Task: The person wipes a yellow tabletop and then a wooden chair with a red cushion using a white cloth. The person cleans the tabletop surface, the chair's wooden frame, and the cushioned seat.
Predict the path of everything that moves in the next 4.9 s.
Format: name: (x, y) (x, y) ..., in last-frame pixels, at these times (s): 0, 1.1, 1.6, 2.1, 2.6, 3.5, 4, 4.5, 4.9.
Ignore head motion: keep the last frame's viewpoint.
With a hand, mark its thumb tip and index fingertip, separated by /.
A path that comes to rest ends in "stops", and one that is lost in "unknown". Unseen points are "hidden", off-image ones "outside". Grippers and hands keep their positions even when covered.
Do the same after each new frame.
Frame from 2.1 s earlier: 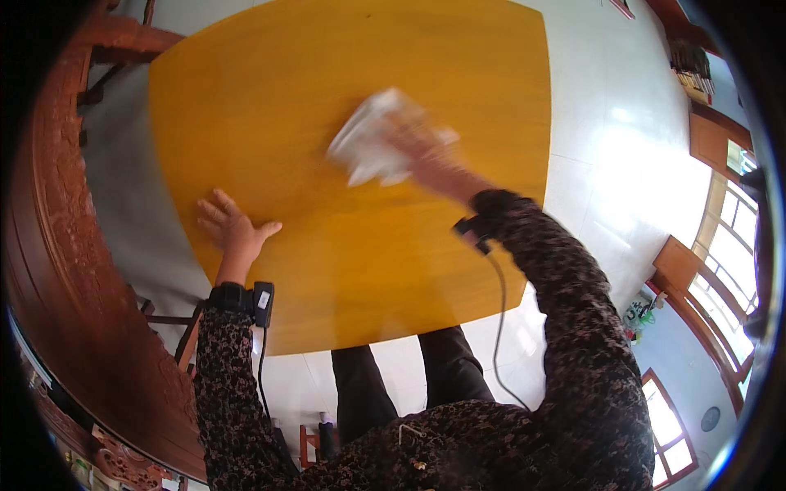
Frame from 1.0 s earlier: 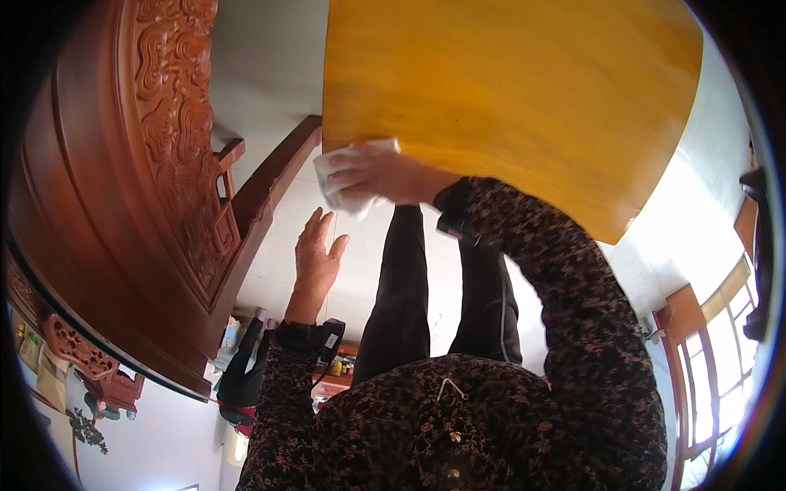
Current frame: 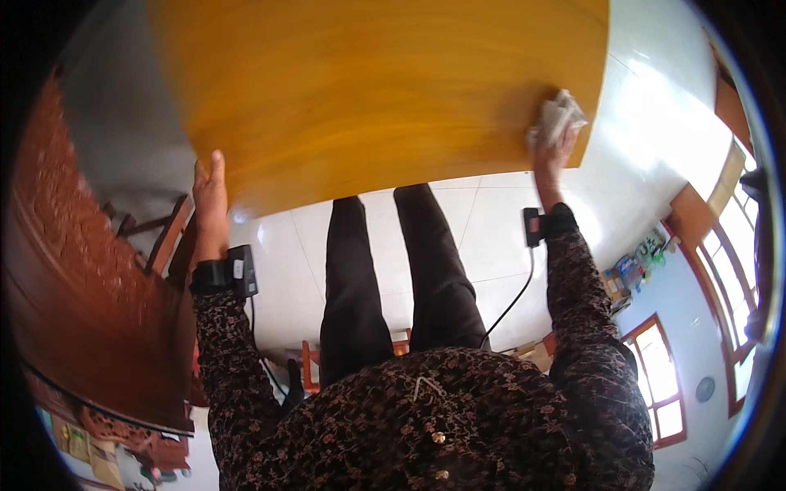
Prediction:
white cloth: (559, 120) (547, 96) (505, 1) outside outside hidden hidden hidden hidden
left hand: (217, 153)/(204, 158) (254, 83)/(190, 58) (255, 100)/(190, 74) (274, 109)/(206, 81) (283, 114)/(214, 87) (233, 67)/(166, 49) (243, 62)/(173, 43) (254, 49)/(179, 35) (265, 34)/(189, 28)
right hand: (532, 126)/(565, 112) (526, 107)/(549, 90) (494, 20)/outside outside outside unknown

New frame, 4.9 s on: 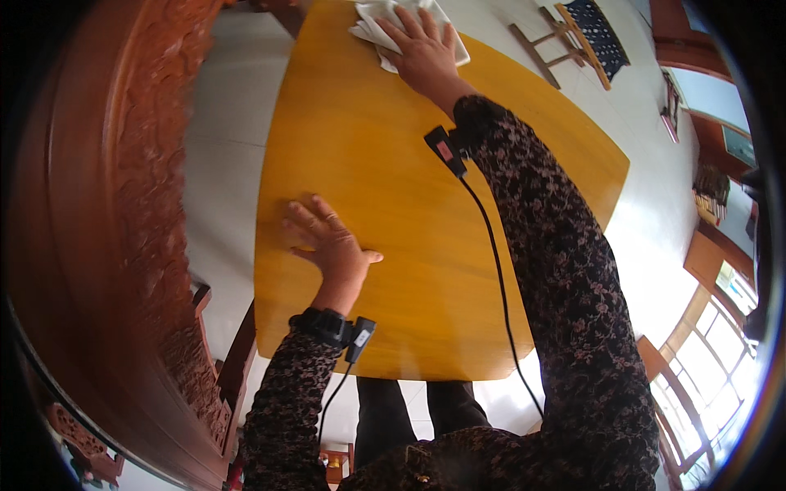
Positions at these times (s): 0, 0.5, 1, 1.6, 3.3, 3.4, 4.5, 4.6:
white cloth: (408, 33) (384, 25) (592, 122) (556, 288) (315, 342) (315, 354) (426, 370) (293, 327)
left hand: (376, 250)/(314, 197) (377, 251)/(314, 198) (359, 252)/(302, 195) (338, 247)/(281, 188) (349, 402)/(333, 388) (349, 405)/(334, 391) (395, 384)/(392, 354) (286, 339)/(281, 325)
right hand: (382, 52)/(376, 20) (371, 47)/(363, 17) (581, 124)/(593, 109) (546, 295)/(567, 284) (338, 337)/(324, 338) (337, 353)/(325, 355) (491, 357)/(481, 336) (534, 298)/(541, 282)

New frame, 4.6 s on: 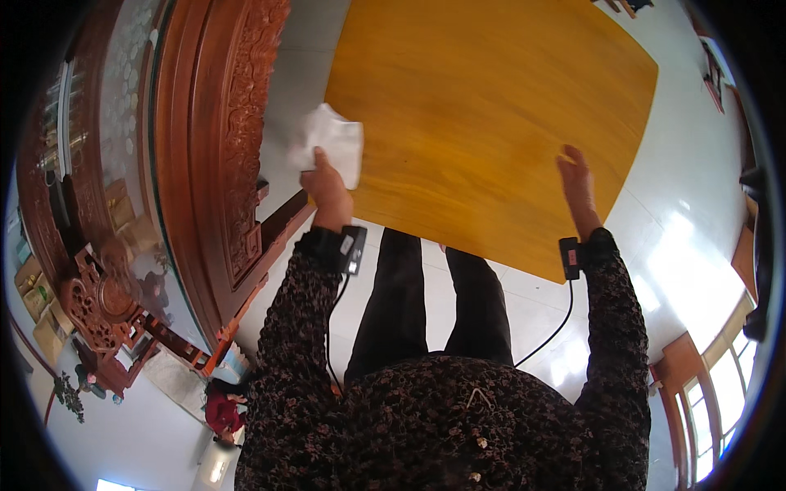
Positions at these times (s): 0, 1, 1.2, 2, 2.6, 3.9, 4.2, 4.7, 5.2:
white cloth: (329, 145) outside (514, 29) (499, 61) (551, 172) (629, 142) (606, 118) (504, 23) (644, 61)
left hand: (321, 148)/(320, 149) outside (492, 11)/(485, 11) (403, 55)/(385, 39) (390, 47)/(372, 32) (395, 55)/(376, 39) (403, 59)/(387, 42) (402, 64)/(383, 48) (395, 67)/(375, 51)
right hand: (554, 159)/(561, 149) (543, 188)/(567, 170) (540, 184)/(565, 168) (464, 82)/(474, 54) (522, 189)/(534, 169) (617, 138)/(633, 130) (582, 114)/(597, 97) (492, 44)/(483, 18) (629, 52)/(635, 46)

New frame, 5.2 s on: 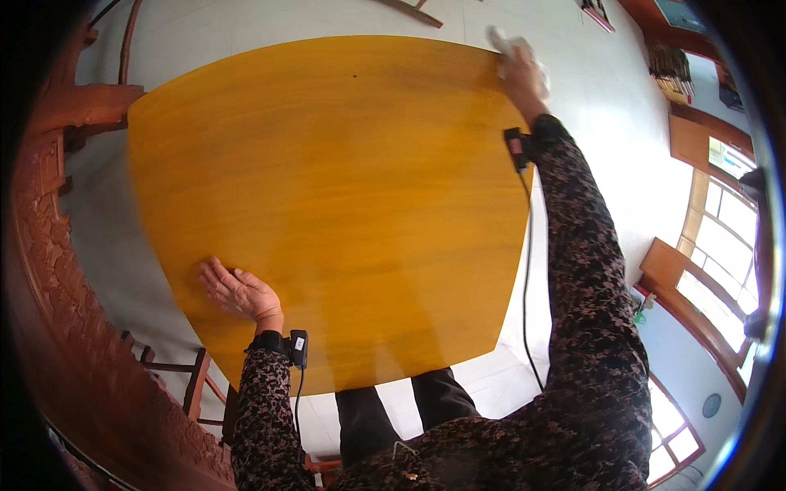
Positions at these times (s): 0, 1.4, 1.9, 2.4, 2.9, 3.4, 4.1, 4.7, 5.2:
white cloth: (521, 61) (370, 39) (322, 71) (376, 193) (457, 196) (249, 252) (270, 365) (378, 279) (517, 295)
left hand: (237, 267)/(212, 256) (257, 258)/(231, 245) (239, 264)/(213, 253) (234, 262)/(209, 251) (244, 251)/(219, 239) (288, 381)/(258, 379) (302, 404)/(282, 400) (286, 361)/(263, 349) (333, 337)/(301, 312)
right hand: (498, 59)/(503, 45) (356, 71)/(338, 49) (334, 109)/(308, 95) (396, 228)/(371, 220) (452, 226)/(436, 208) (280, 277)/(253, 285) (298, 366)/(283, 377) (390, 306)/(372, 296) (497, 311)/(502, 298)

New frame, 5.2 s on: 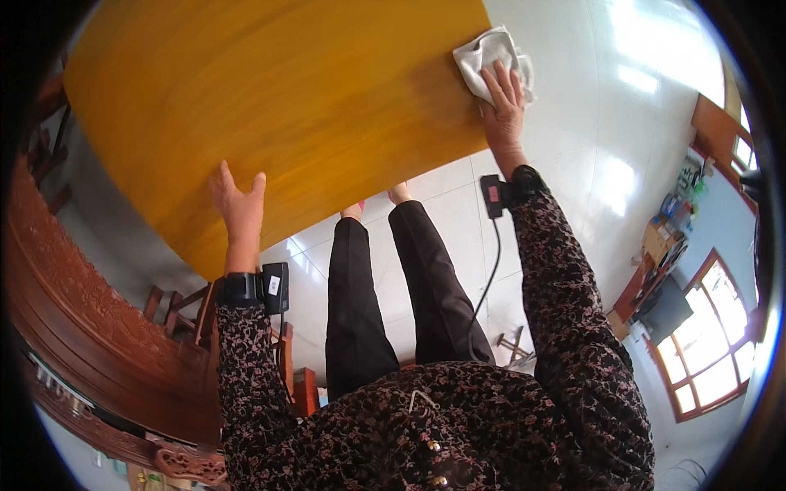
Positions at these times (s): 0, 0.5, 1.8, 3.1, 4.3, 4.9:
white cloth: (494, 69) (447, 104) (456, 10) (351, 37) (403, 143) (420, 155)
left hand: (261, 176)/(221, 160) (296, 123)/(224, 114) (338, 153)/(261, 139) (315, 120)/(236, 131) (282, 212)/(236, 229) (277, 215)/(225, 234)
right hand: (479, 100)/(469, 74) (444, 143)/(432, 122) (446, 28)/outside (351, 33)/(322, 27) (427, 137)/(404, 153) (449, 169)/(428, 181)

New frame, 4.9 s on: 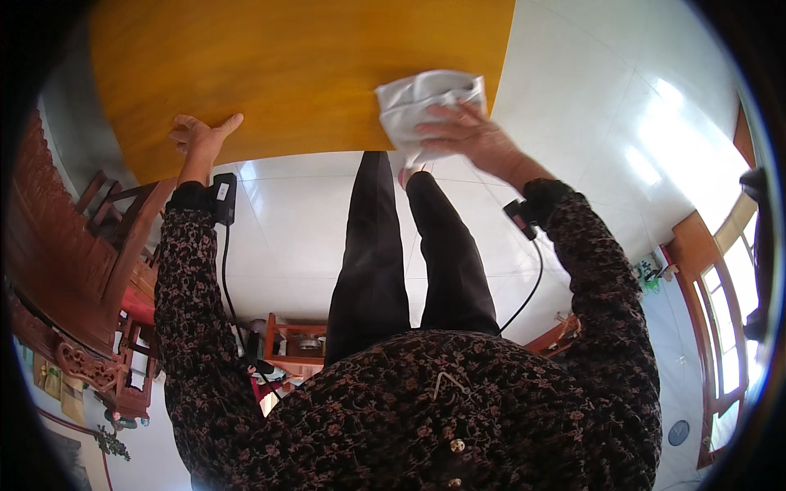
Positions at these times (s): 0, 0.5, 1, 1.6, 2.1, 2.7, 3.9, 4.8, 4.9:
white cloth: (430, 114) (404, 101) outside outside (326, 22) outside (657, 72) (633, 60) (641, 42)
yellow wooden table: (295, 18) (295, 18) (295, 18) (295, 18) (295, 18) (295, 18) outside outside outside
left hand: (241, 116)/(177, 119) (269, 92)/(191, 95) (310, 129)/(275, 115) (319, 157)/(298, 145) (263, 118)/(230, 121) (304, 47)/(211, 58) (282, 123)/(288, 118) (286, 133)/(299, 124) (319, 131)/(328, 122)
right hand: (453, 143)/(426, 144) (431, 137)/(402, 139) (457, 19)/outside outside (377, 44)/(326, 52) outside (655, 53)/(650, 52) (636, 33)/(628, 32) (626, 23)/(628, 12)

